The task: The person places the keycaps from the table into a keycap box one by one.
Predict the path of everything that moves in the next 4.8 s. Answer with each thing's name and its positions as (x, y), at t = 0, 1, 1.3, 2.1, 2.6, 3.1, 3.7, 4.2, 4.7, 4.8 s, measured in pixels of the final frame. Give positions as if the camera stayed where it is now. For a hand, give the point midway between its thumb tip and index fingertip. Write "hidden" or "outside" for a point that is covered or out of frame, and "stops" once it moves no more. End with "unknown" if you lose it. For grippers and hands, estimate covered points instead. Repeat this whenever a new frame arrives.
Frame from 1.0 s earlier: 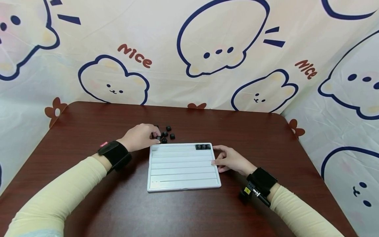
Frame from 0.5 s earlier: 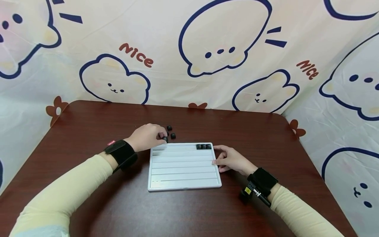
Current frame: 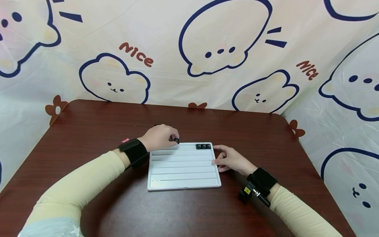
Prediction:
black keycap: (176, 140) (189, 145) (191, 145) stops
left hand: (184, 143) (196, 147) (198, 147) (199, 147) (200, 147) (200, 146) (200, 147) (196, 140) (173, 128) (167, 128)

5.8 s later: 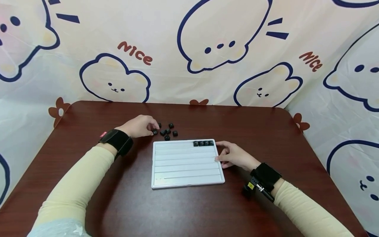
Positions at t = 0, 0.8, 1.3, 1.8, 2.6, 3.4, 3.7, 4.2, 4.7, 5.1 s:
black keycap: (155, 132) (154, 131) (153, 132) (152, 126) (165, 131) (176, 136) (181, 139) (183, 141) (187, 139) (189, 141)
left hand: (161, 132) (161, 133) (160, 133) (159, 128) (172, 132) (184, 139) (188, 142) (191, 143) (194, 142) (196, 143)

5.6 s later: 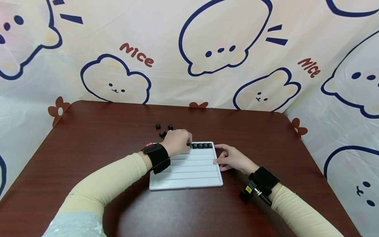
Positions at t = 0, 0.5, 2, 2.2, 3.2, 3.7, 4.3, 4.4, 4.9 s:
left hand: (196, 147) (197, 147) (194, 141) (189, 136) (164, 133) (167, 135) (169, 135) (169, 135) (165, 135)

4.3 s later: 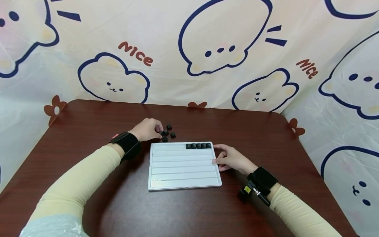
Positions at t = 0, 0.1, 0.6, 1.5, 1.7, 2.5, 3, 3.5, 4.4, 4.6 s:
black keycap: (162, 133) (162, 133) (157, 134) (157, 134) (156, 133) (157, 131) (158, 130) (162, 132) (168, 135) (169, 137)
left hand: (168, 135) (168, 135) (163, 135) (165, 135) (164, 134) (165, 132) (168, 132) (171, 134) (178, 139) (179, 141)

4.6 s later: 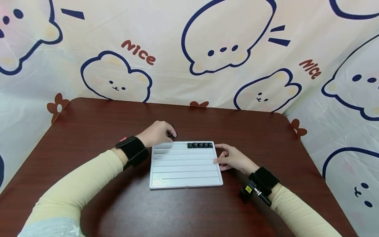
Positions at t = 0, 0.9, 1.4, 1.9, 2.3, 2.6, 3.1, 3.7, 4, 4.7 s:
black keycap: (171, 136) (179, 141) (182, 144) stops
left hand: (180, 140) (187, 144) (191, 146) (191, 146) (191, 146) (191, 146) (191, 147) (191, 147) (192, 147) (185, 135)

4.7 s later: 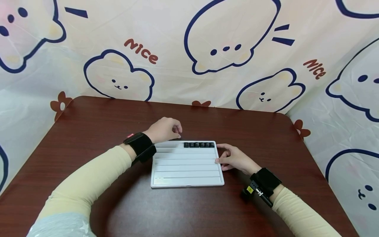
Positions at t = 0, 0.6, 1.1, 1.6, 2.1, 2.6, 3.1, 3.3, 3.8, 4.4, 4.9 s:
black keycap: hidden hidden (160, 124) (160, 123) (160, 124) (160, 123) (159, 127) (160, 128) (157, 128) (168, 135) (175, 138)
left hand: (186, 135) (170, 123) (166, 123) (167, 125) (167, 126) (166, 125) (166, 128) (167, 129) (165, 129) (175, 136) (183, 140)

